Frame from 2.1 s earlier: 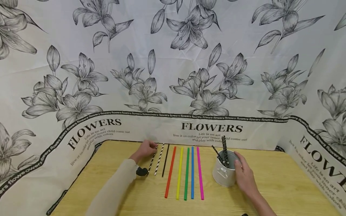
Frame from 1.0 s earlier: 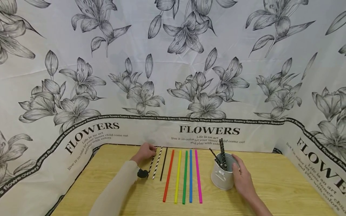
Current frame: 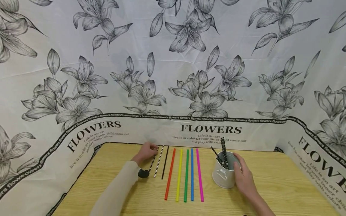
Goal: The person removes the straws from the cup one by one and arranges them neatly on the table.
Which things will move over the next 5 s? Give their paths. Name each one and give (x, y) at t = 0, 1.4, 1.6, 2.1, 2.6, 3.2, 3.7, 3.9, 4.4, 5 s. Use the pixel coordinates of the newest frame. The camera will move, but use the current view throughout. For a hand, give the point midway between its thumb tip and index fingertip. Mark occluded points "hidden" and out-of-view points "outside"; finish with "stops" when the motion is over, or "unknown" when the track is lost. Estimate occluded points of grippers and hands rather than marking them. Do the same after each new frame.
black finely dotted straw: (219, 158) (219, 158) (219, 158) (219, 158) (219, 158) (217, 158) (208, 140) (199, 132) (169, 137) (145, 146)
left hand: (164, 150) (196, 152) (204, 154) (215, 153) (219, 153) (218, 149) (207, 129) (199, 122) (176, 120) (154, 131)

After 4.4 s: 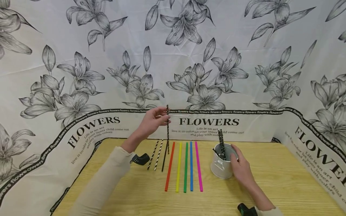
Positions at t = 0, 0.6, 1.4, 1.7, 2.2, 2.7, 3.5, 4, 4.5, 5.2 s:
black finely dotted straw: (168, 130) (144, 140) (141, 149) (142, 151) (144, 152) (146, 154) stops
left hand: (175, 113) (153, 125) (151, 136) (152, 138) (154, 141) (156, 143) stops

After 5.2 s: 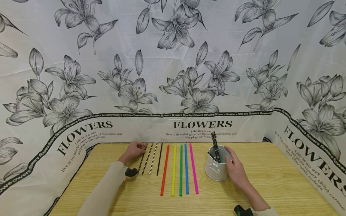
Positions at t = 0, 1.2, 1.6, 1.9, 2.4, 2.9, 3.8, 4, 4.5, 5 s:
black straw with pale motifs: (215, 160) (215, 160) (215, 160) (214, 162) (211, 157) (171, 131) (136, 141) (134, 146) (135, 153) (136, 157)
left hand: (152, 148) (187, 153) (208, 158) (218, 159) (215, 152) (172, 118) (145, 128) (144, 132) (145, 140) (146, 145)

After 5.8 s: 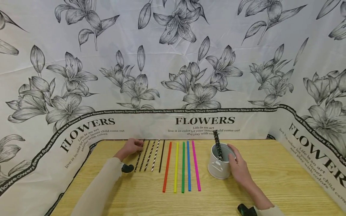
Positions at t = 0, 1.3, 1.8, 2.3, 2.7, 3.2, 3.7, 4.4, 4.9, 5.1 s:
black straw with sparse pale spots: hidden hidden hidden hidden hidden hidden (222, 159) (200, 147) (163, 165) (155, 172)
left hand: (149, 146) (150, 147) (150, 145) (164, 141) (193, 150) (220, 158) (227, 159) (197, 138) (169, 147) (164, 156)

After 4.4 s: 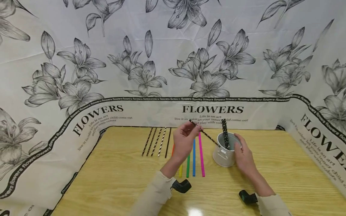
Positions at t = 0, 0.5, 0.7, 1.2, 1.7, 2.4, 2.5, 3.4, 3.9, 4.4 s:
black straw with sparse pale spots: (206, 134) (169, 150) (162, 157) (156, 172) (158, 175) (160, 178) (161, 179) (159, 184) stops
left hand: (204, 126) (176, 134) (170, 143) (167, 154) (169, 160) (171, 165) (172, 166) (170, 171) stops

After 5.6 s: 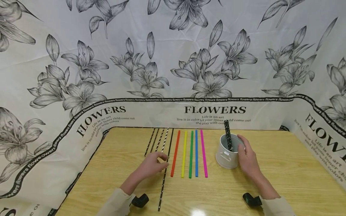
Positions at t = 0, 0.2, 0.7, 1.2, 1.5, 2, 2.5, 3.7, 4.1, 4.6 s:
black white-speckled straw: hidden hidden hidden hidden hidden (232, 147) (220, 135) (153, 174) (151, 179) (154, 182)
left hand: (175, 160) (186, 158) (214, 156) (234, 151) (241, 150) (243, 146) (223, 131) (169, 154) (165, 160) (165, 165)

